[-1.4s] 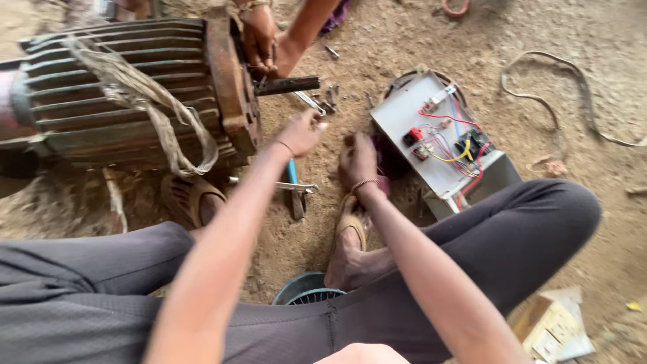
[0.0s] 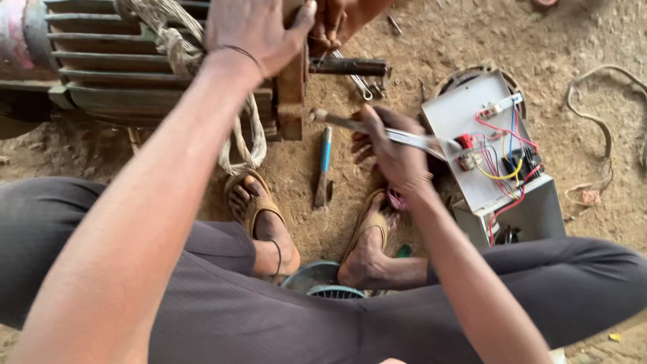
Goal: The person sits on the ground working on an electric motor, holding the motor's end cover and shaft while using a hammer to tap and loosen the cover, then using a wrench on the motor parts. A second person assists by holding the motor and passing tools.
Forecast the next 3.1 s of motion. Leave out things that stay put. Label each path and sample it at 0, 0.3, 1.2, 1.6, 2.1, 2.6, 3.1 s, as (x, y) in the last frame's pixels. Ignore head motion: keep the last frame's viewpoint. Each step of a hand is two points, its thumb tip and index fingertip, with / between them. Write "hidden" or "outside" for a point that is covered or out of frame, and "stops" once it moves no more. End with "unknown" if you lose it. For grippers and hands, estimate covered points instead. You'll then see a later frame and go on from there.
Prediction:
long steel ring spanner: (384, 132) (367, 153) (341, 32) (393, 153) (352, 152) (358, 23) (344, 174)
left hand: (305, 17)/outside (317, 4)/(291, 9) outside unknown
right hand: (361, 110)/(352, 114) (343, 127)/(343, 126) (319, 19)/(328, 35) (369, 117)/(370, 108) (319, 119)/(324, 121) (348, 15)/(356, 38) (327, 145)/(326, 132)

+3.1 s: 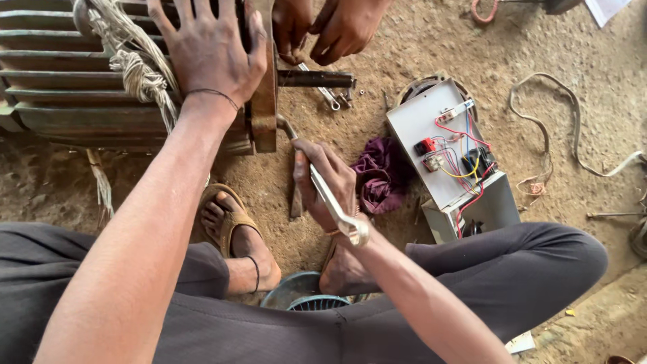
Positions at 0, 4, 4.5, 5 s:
long steel ring spanner: (320, 182) (357, 300) hidden hidden
right hand: (301, 155)/(299, 142) (360, 295)/(372, 296) (402, 293)/(412, 294) unknown

